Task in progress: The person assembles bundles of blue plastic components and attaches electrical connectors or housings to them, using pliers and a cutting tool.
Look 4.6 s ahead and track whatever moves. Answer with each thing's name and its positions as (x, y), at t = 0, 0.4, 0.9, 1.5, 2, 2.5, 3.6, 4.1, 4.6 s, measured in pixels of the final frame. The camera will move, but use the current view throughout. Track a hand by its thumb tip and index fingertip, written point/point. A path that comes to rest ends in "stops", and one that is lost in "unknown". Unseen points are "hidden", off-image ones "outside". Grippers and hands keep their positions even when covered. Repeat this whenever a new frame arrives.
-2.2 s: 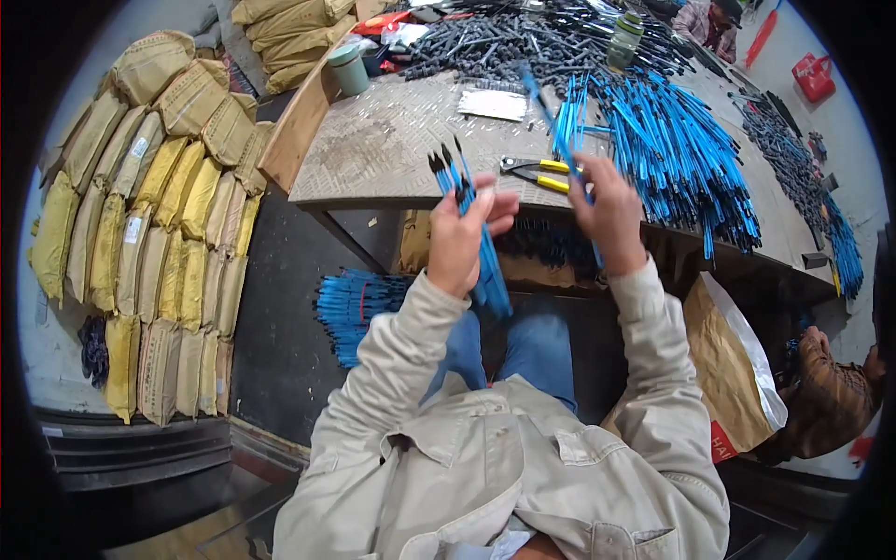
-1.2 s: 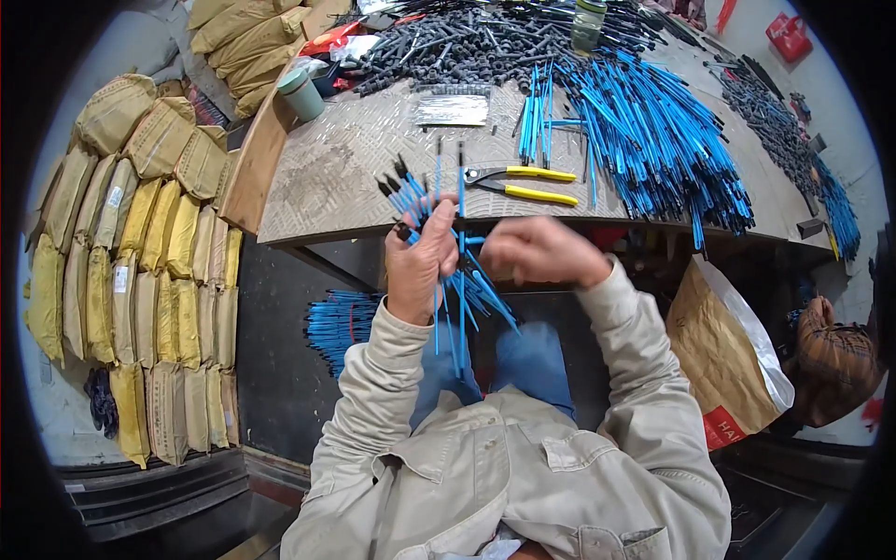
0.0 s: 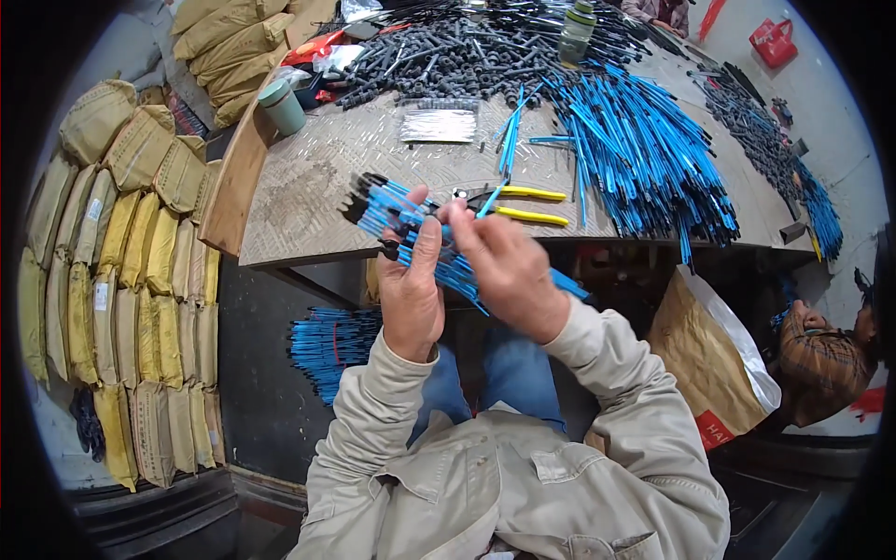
bundle of blue ribs with black tips: (434, 249) (425, 284) (412, 287) (404, 291) (454, 324) (480, 333) (435, 338) (445, 330) (441, 305)
blue folding rib with black tip: (510, 137) (519, 133) (540, 112) (410, 244) hidden hidden hidden hidden hidden
blue folding rib with black tip: hidden hidden hidden hidden hidden hidden hidden (587, 86) (573, 269)
left hand: (427, 220)/(436, 200) (379, 244)/(407, 237) (393, 270)/(414, 265) (396, 243)/(393, 211) (485, 332)/(490, 310) (513, 350)/(522, 330) (443, 368)/(460, 349) (444, 320)/(455, 301) (428, 256)/(437, 241)
right hand: (477, 235)/(458, 208) (520, 103)/(535, 106) (541, 97)/(541, 107) (480, 257)/(491, 253) (571, 410)/(569, 398) (611, 428)/(627, 389) (600, 114)/(608, 114) (598, 96)/(608, 104) (628, 245)/(611, 244)

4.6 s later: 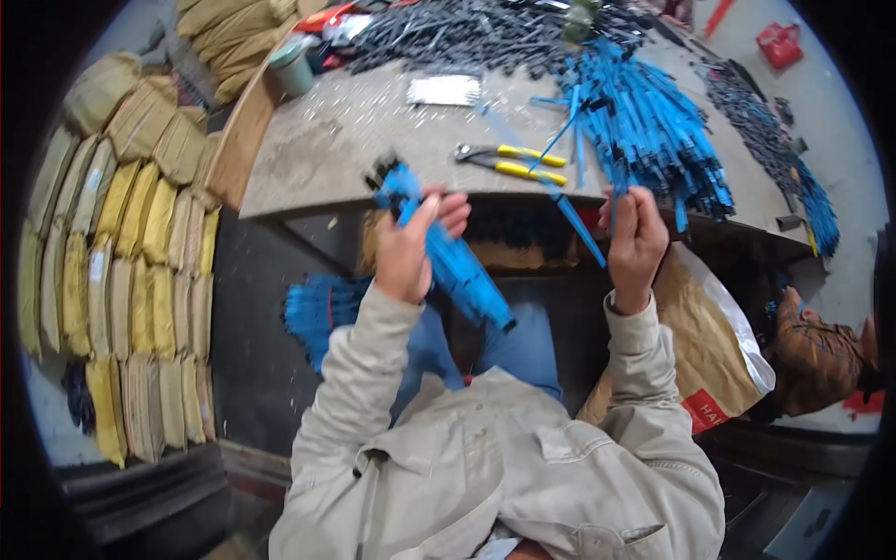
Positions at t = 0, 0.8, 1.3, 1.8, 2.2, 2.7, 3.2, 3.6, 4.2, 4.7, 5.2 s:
bundle of blue ribs with black tips: (442, 249) (431, 268) (487, 297) (489, 302) (487, 270) (470, 293) (433, 291) (419, 391) (422, 197) (436, 201) (435, 184)
blue folding rib with black tip: (574, 217) (466, 246) hidden hidden hidden hidden hidden hidden hidden hidden hidden
left hand: (433, 200)/(441, 188) (428, 238)/(435, 226) (513, 330)/(520, 309) (527, 336)/(534, 312) (515, 310)/(522, 293) (513, 361)/(520, 317) (482, 256)/(487, 216) (434, 368)/(478, 345) (440, 226)/(458, 208) (457, 227)/(463, 211) (450, 207)/(460, 199)
right hand: (627, 195)/(611, 195) (495, 291)/(490, 274) (496, 320)/(498, 297) (508, 322)/(508, 305) (506, 290)/(504, 268) (539, 287)/(429, 300) (513, 337)/(427, 348) (524, 348)/(434, 265) (480, 158)/(487, 122) (432, 205)/(400, 185) (455, 91)/(459, 93)

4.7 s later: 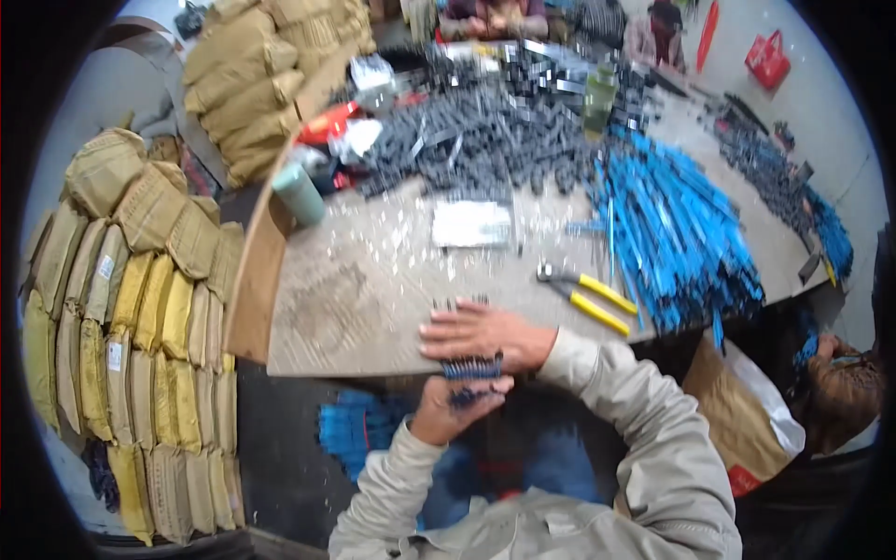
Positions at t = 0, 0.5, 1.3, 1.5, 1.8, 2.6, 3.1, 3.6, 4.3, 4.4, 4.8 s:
bundle of blue ribs with black tips: (472, 370) (470, 355) (466, 352) (472, 364) stops
thin silver wire: hidden hidden hidden (515, 349) (501, 349) (493, 351) (493, 355) (506, 357) hidden hidden hidden
left hand: (497, 400)/(503, 382) (489, 381)/(497, 369) (489, 368)/(495, 348) (492, 374)/(497, 351) (490, 385)/(495, 362) (485, 390)/(489, 364) (486, 390)/(492, 365) (487, 389)/(489, 360) (483, 378)/(491, 362) stops
right hand: (467, 367)/(431, 350) (474, 215)/(478, 216) (533, 303)/(530, 289) (537, 347)/(530, 340) (529, 355)/(520, 344) (526, 361)/(515, 349) (527, 356)/(517, 346) (522, 356)/(506, 336) (525, 359)/(500, 345) (521, 364)/(496, 346) (516, 370)/(494, 349)

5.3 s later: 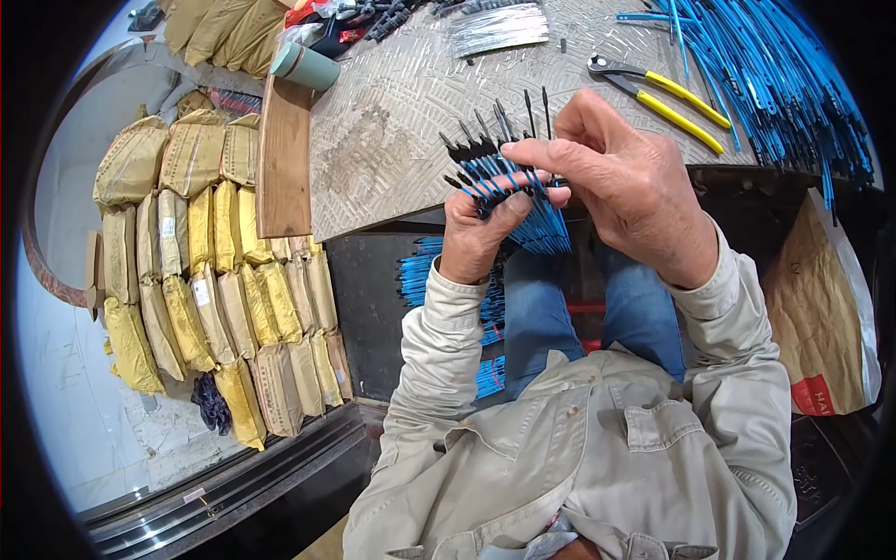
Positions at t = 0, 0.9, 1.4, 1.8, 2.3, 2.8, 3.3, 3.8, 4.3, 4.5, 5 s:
bundle of blue ribs with black tips: (504, 182) (507, 186) (508, 188) (508, 189) (510, 188) (512, 189) (522, 187) (514, 169) (516, 175) (521, 182) (510, 165)
thin silver wire: hidden hidden hidden hidden hidden hidden (535, 203) (513, 175) (507, 173) (517, 175) (490, 149)
left hand: (527, 202)/(539, 178) (536, 205)/(546, 196) (535, 211)/(543, 196) (533, 217)/(540, 199) (539, 219)/(536, 197) (551, 223)/(544, 201) (563, 231)/(565, 202) (549, 211)/(556, 184) (550, 210)/(560, 187) (552, 211)/(561, 189) (547, 190)/(550, 170)
right hand: (573, 181)/(525, 147) (567, 181)/(526, 158) (553, 181)/(521, 165) (537, 184)/(520, 167) (545, 184)/(523, 168) (544, 186)/(523, 171) (521, 177)/(477, 153) (501, 38)/(486, 29) (496, 16)/(491, 14) (489, 15)/(478, 4) (584, 98)/(561, 85)

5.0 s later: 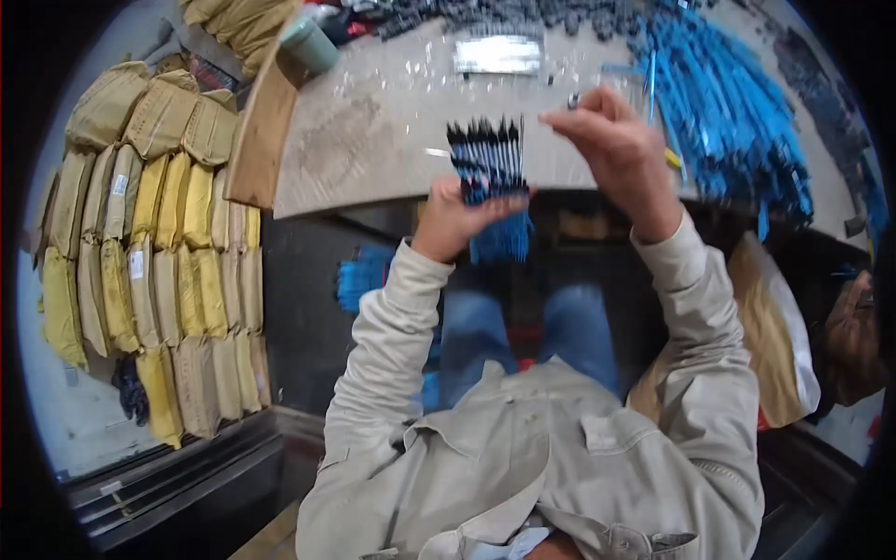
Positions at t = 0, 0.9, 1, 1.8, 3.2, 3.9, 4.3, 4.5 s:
thin silver wire: (476, 162) (480, 185) (479, 185) hidden (480, 198) (474, 194) (478, 194) (485, 194)
thin silver wire: (546, 120) (523, 137) (522, 137) (519, 143) (504, 150) (516, 156) (514, 155) hidden
right hand: (568, 133)/(555, 119) (558, 143)/(548, 131) (557, 142)/(547, 133) (546, 145)/(532, 132) (528, 158)/(531, 149) (540, 156)/(535, 152) (540, 157)/(538, 154) (516, 162)/(512, 151)

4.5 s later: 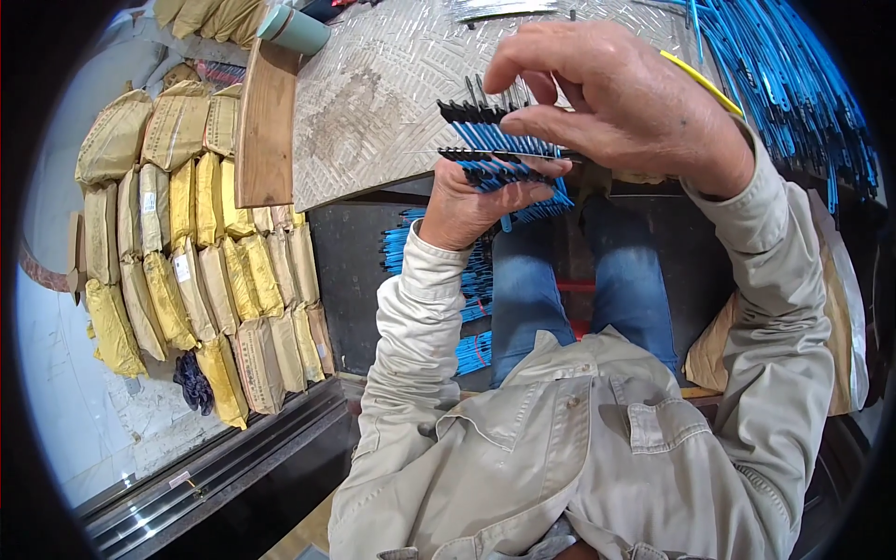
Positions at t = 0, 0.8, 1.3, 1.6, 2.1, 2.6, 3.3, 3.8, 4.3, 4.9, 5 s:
bundle of blue ribs with black tips: (504, 146) (505, 150) (506, 149) (512, 147) (507, 156) (526, 145) (532, 188) (524, 189) (534, 202) stops
thin silver wire: (504, 153) (505, 156) (508, 158) (511, 160) (514, 167) (532, 171) (542, 252) (546, 209) (546, 181) (563, 181) (562, 182)
thin silver wire: hidden hidden (494, 113) (485, 114) (470, 117) (508, 118) (547, 210) (530, 173) (531, 155) (556, 156) (558, 155)
left hand: (541, 188)/(546, 159) (549, 196)/(556, 168) (557, 201)/(565, 173) (560, 202)/(566, 172) (560, 205)/(560, 175) (564, 207)/(573, 175) (550, 241)/(570, 203) (524, 255)/(548, 191) (464, 261)/(452, 184) (524, 220)/(561, 130) (533, 227)/(561, 129)
right hand: (527, 116)/(519, 102) (509, 120)/(502, 97) (506, 119)/(497, 101) unknown

